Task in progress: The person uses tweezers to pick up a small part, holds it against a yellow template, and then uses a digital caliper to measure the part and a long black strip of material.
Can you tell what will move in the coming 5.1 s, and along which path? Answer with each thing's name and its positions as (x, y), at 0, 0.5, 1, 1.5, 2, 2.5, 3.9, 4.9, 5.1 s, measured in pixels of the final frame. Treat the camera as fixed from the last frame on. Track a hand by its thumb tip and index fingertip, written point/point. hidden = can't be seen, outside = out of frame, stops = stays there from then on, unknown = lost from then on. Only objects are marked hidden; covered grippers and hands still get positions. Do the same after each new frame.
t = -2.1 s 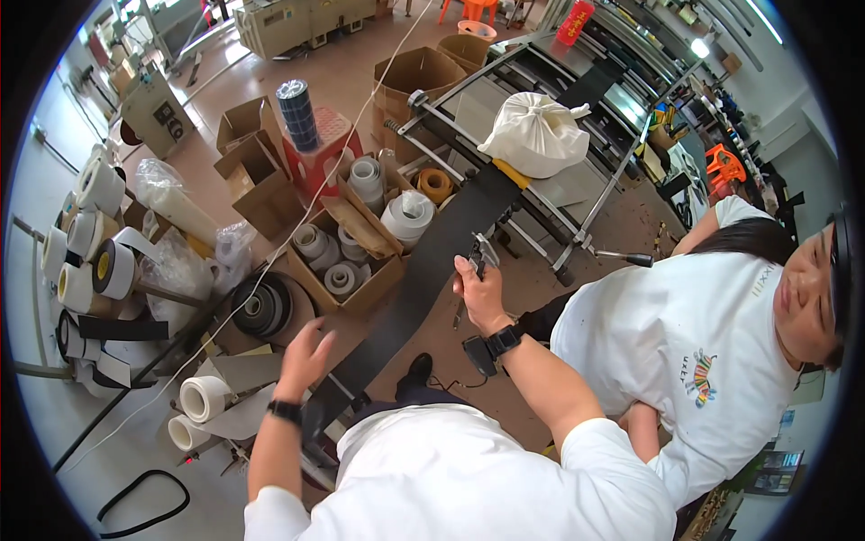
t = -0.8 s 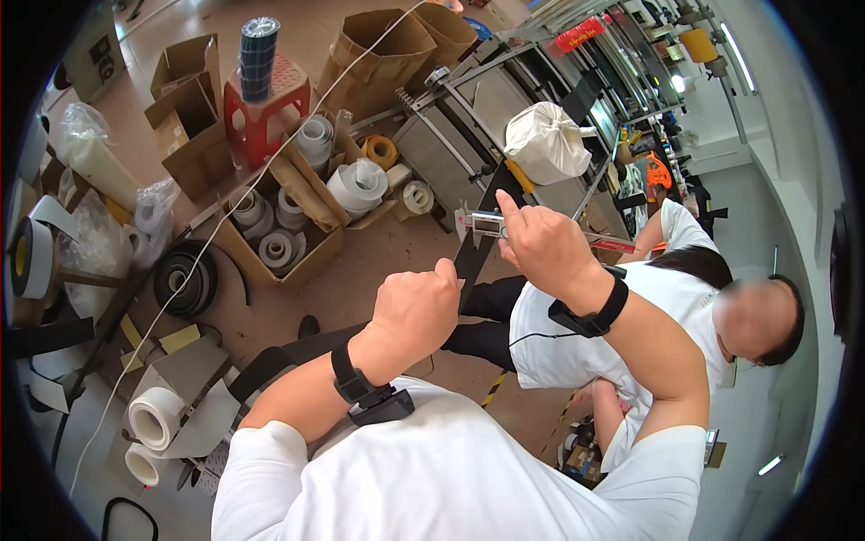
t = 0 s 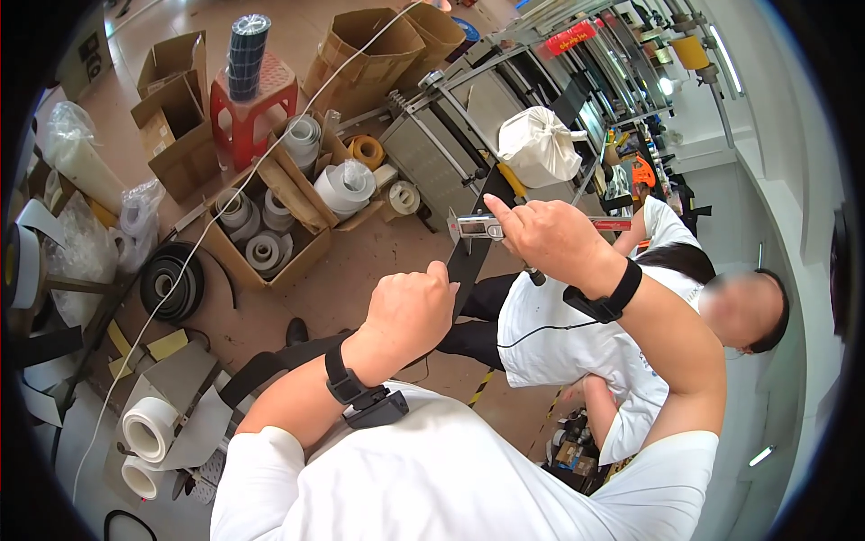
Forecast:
digital caliper: (481, 227) (479, 226) (475, 228) (495, 195) (490, 183) (488, 183) (445, 212) (426, 228) (426, 231)
long black strip of material: (464, 265) (462, 263) (458, 265) (459, 257) (445, 257) hidden (399, 289) (385, 311) (381, 315)
left hand: (451, 290)/(432, 292) (449, 289)/(431, 290) (449, 288)/(427, 290) (441, 288)/(420, 291) (419, 285)/(398, 284) unknown
right hand: (514, 231)/(495, 196) (514, 233)/(492, 193) (503, 238)/(488, 194) (510, 207)/(508, 174) (519, 185)/(499, 163) (513, 180)/(513, 174) (472, 220)/(474, 206) (457, 225)/(460, 224) (457, 225)/(459, 226)

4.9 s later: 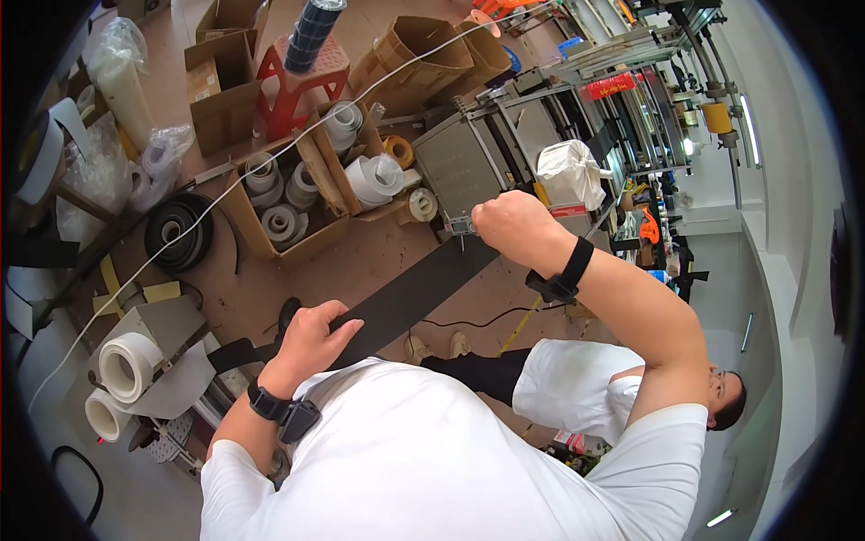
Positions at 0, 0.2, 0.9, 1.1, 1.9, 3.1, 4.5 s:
digital caliper: (465, 225) (464, 227) (459, 223) (457, 223) (439, 324) (367, 416) (347, 351)
long black strip of material: (411, 293) (404, 298) (357, 315) (354, 322) (393, 265) (434, 344) (397, 315)
left hand: (358, 325)/(347, 324) (334, 335)/(322, 330) (255, 391)/(246, 388) (258, 394)/(250, 391) (252, 369)/(252, 365) (374, 391)/(365, 392) (325, 409)/(316, 408)
right hand: (494, 227)/(497, 227) (494, 228)/(495, 229) (481, 230)/(487, 221) (477, 234)/(487, 226) (437, 343)/(454, 346) (373, 418)/(383, 413) (384, 355)/(361, 333)

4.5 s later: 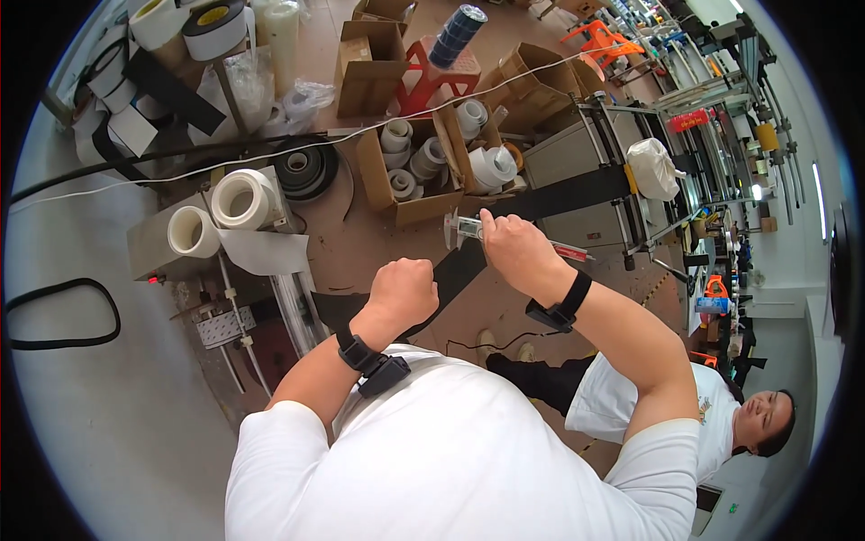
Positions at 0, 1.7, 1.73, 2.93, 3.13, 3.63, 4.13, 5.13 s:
digital caliper: (472, 229) (464, 239) (460, 242) (444, 239) (436, 225) (510, 307) (497, 408) (555, 388)
long black strip of material: (520, 207) (529, 205) (528, 206) (531, 203) (517, 208) (518, 213) (538, 199) (538, 199)
left hand: (429, 285)/(420, 284) (431, 282)/(425, 271) (431, 282)/(424, 271) (423, 273)/(405, 223) (408, 276)/(393, 229) (377, 289)/(365, 259) (467, 311)/(460, 288) (564, 352)/(562, 343)
right hand: (501, 241)/(490, 213) (481, 251)/(488, 233) (479, 252)/(485, 234) (468, 254)/(462, 229) (452, 244)/(457, 235) (510, 320)/(516, 322) (492, 415)/(491, 422) (549, 395)/(551, 396)

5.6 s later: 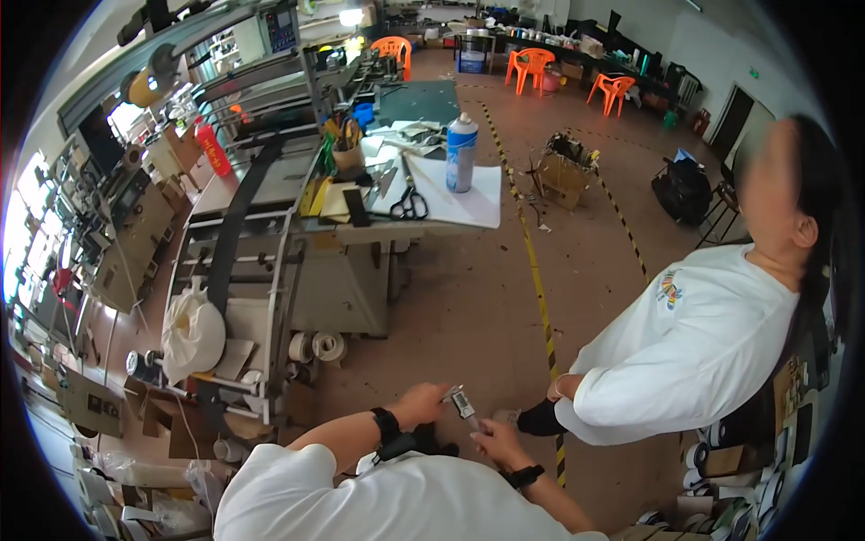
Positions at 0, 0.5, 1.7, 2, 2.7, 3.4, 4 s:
digital caliper: (464, 406) (510, 323) (569, 208) (565, 180) (483, 121) (440, 89) (407, 85)
left hand: (445, 405)/(447, 392) (475, 337)/(476, 326) (501, 261)/(492, 269) (484, 196)/(477, 201) (480, 120)/(478, 124) (433, 88)/(434, 91) (404, 89)/(404, 92)
right hand: (472, 434)/(473, 425) (528, 350)/(532, 354) (586, 214)/(587, 218) (577, 186)/(578, 190) (499, 122)/(498, 125) (456, 87)/(455, 89) (419, 81)/(420, 84)

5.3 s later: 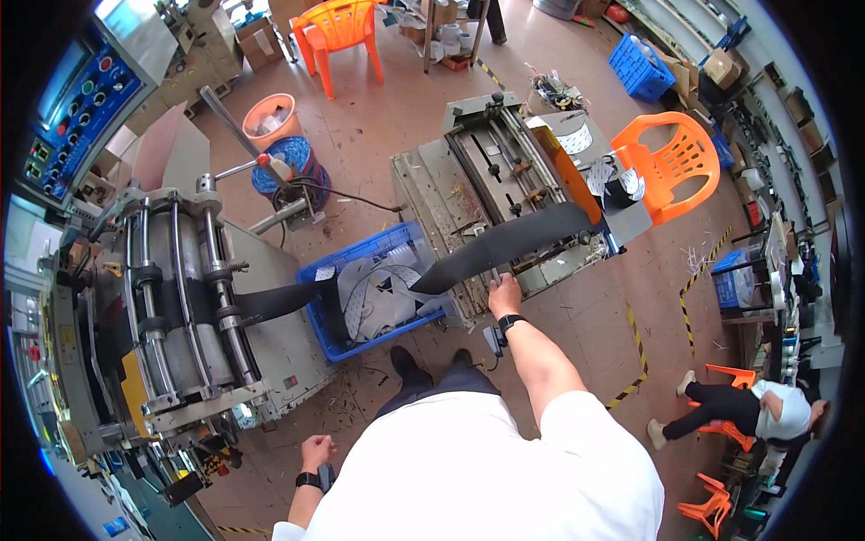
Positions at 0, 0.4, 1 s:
left hand: (329, 434)/(330, 439) (334, 424)/(335, 428) (348, 411)/(349, 414)

